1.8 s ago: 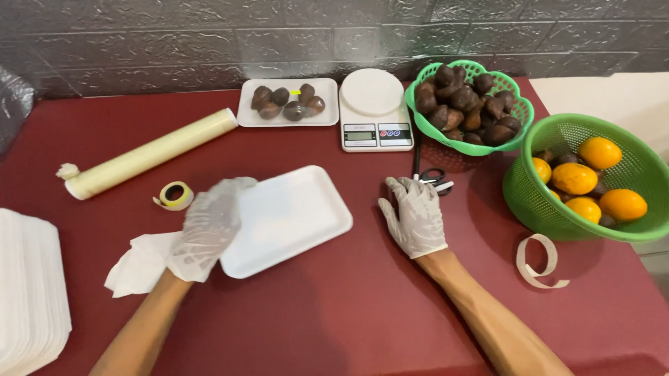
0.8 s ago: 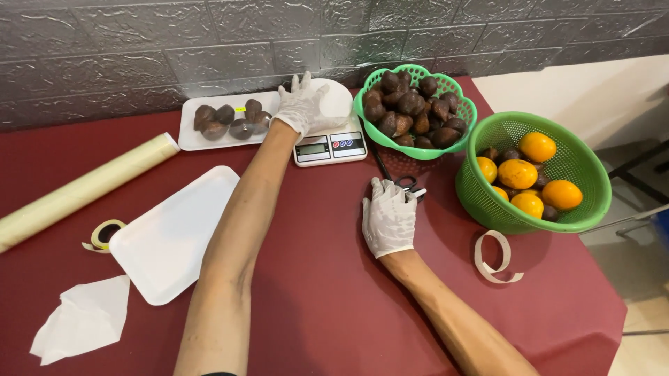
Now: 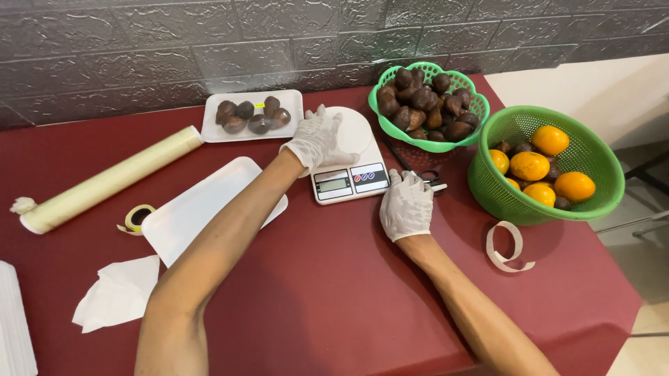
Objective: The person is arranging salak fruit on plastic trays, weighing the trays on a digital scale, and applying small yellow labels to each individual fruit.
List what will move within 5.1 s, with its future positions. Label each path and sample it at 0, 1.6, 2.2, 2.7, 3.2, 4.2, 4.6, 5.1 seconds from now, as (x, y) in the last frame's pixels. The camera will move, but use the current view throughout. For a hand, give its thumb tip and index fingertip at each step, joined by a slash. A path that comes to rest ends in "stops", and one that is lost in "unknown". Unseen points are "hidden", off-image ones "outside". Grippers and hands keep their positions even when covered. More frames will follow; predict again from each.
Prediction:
empty white foam tray: (209, 209) (209, 209) (209, 209) (209, 209) (206, 202) (218, 165) (246, 172) (284, 179)
white digital kitchen scale: (345, 155) (339, 181) (339, 181) (339, 181) (339, 181) (334, 178) (311, 198) (312, 222)
right hand: (391, 190)/(394, 169) (456, 315)/(448, 294) (445, 293)/(448, 276) (438, 294)/(440, 274) (424, 286)/(427, 267) (347, 194)/(363, 159) (336, 203)/(348, 187) (352, 187)/(349, 178)

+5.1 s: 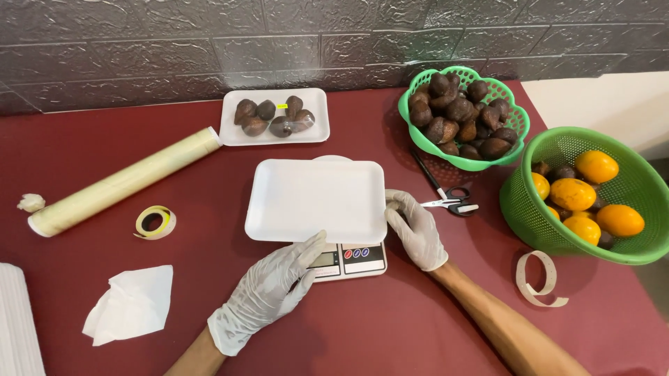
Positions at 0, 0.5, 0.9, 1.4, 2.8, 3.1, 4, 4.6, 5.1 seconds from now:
empty white foam tray: (316, 201) (327, 196) stops
left hand: (310, 269)/(321, 242) (266, 246)/(256, 214) (275, 247)/(258, 206) (276, 255)/(247, 208) (239, 263)/(221, 287) (250, 252)/(230, 293) (260, 255)/(235, 289) (270, 256)/(243, 285) (267, 247)/(267, 222)
right hand: (386, 210)/(379, 196) (400, 197)/(405, 175) (395, 203)/(400, 178) (402, 199)/(412, 171) (385, 258)/(386, 262) (391, 253)/(400, 262) (383, 237)/(410, 265) (395, 230)/(420, 259) (383, 244)/(390, 260)

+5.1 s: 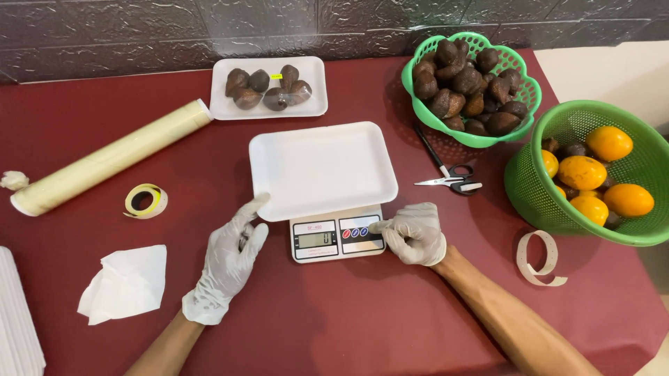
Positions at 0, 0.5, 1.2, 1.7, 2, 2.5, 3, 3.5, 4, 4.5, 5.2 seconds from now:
empty white foam tray: (323, 170) (247, 108) (318, 144) (322, 151) (322, 151) (328, 166) (324, 166) (321, 162) stops
left hand: (262, 227)/(262, 201) (243, 218)/(233, 189) (267, 234)/(265, 208) (269, 238)/(267, 207) (270, 239)/(269, 206) (272, 236)/(272, 208) (271, 235)/(272, 202) (272, 236)/(272, 202) (272, 234)/(272, 202) (272, 234)/(272, 200) (276, 234)/(271, 196)
right hand: (383, 225)/(390, 240) (372, 244)/(358, 232) (382, 236)/(370, 236) (364, 247)/(350, 233) (362, 248)/(349, 233) (363, 255)/(353, 243) (362, 252)/(350, 239) (359, 249)/(350, 237) (378, 229)/(366, 228) stops

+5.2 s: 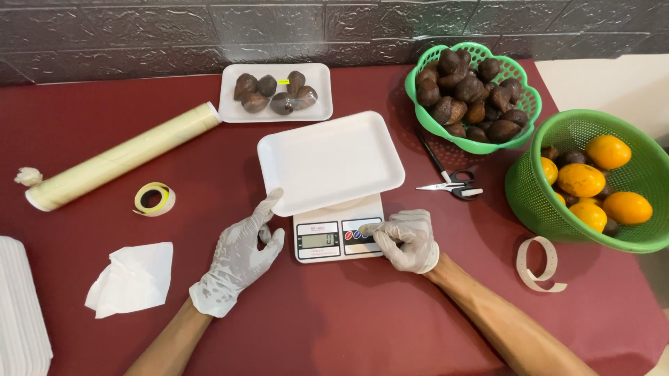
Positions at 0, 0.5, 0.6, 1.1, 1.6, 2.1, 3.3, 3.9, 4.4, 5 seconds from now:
left hand: (280, 234)/(277, 196) (261, 225)/(241, 175) (256, 223)/(246, 196) (259, 231)/(241, 255) (255, 237)/(235, 244) (259, 234)/(236, 244) (262, 234)/(239, 245) (265, 233)/(241, 248) (274, 232)/(267, 236) (274, 234)/(275, 218)
right hand: (377, 232)/(368, 233) (376, 233)/(373, 240) (375, 233)/(376, 240) (368, 230)/(378, 239) (452, 73)/(439, 76) (474, 104)/(468, 108) (488, 93)/(479, 74) (472, 97)/(476, 78) (406, 115)/(390, 103) (401, 118)/(378, 95)

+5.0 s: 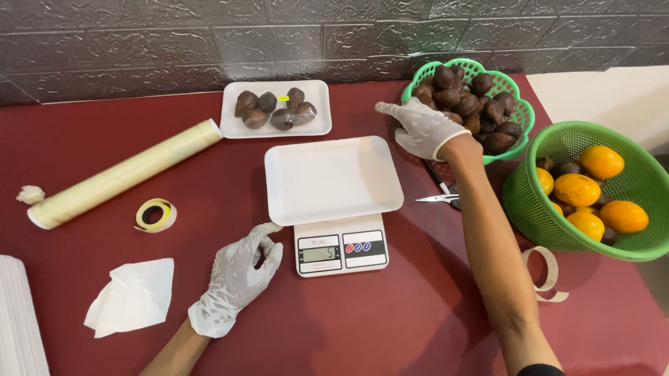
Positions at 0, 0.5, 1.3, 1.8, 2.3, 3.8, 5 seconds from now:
small round dark salak fruit: hidden hidden hidden (425, 103) (355, 140) (338, 165) (338, 165)
right hand: (401, 132)/(378, 110) (317, 174)/(297, 158) (404, 99)/(385, 85) (417, 115)/(422, 98) (363, 153)/(352, 132) (444, 111)/(451, 93) (432, 90)/(432, 79)

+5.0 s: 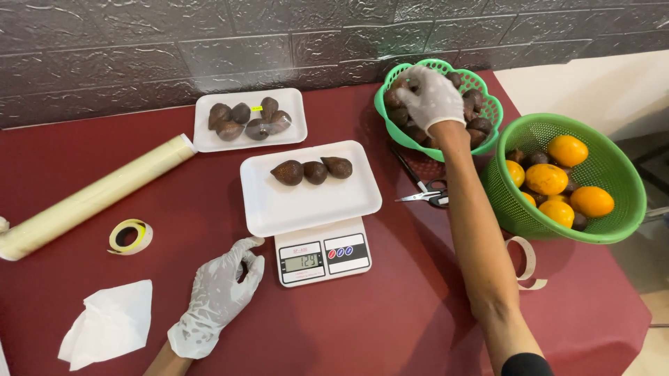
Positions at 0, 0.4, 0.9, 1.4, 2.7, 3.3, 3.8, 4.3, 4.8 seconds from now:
oval dark brown salak fruit: hidden (416, 103) (355, 117) (287, 202) (294, 199) stops
right hand: (401, 93)/(400, 82) (415, 118)/(412, 94) (344, 132)/(346, 93) (291, 219)/(289, 188) (299, 213)/(301, 183) (296, 214)/(292, 180) (399, 114)/(394, 102) (439, 141)/(427, 120) (430, 144)/(428, 127)

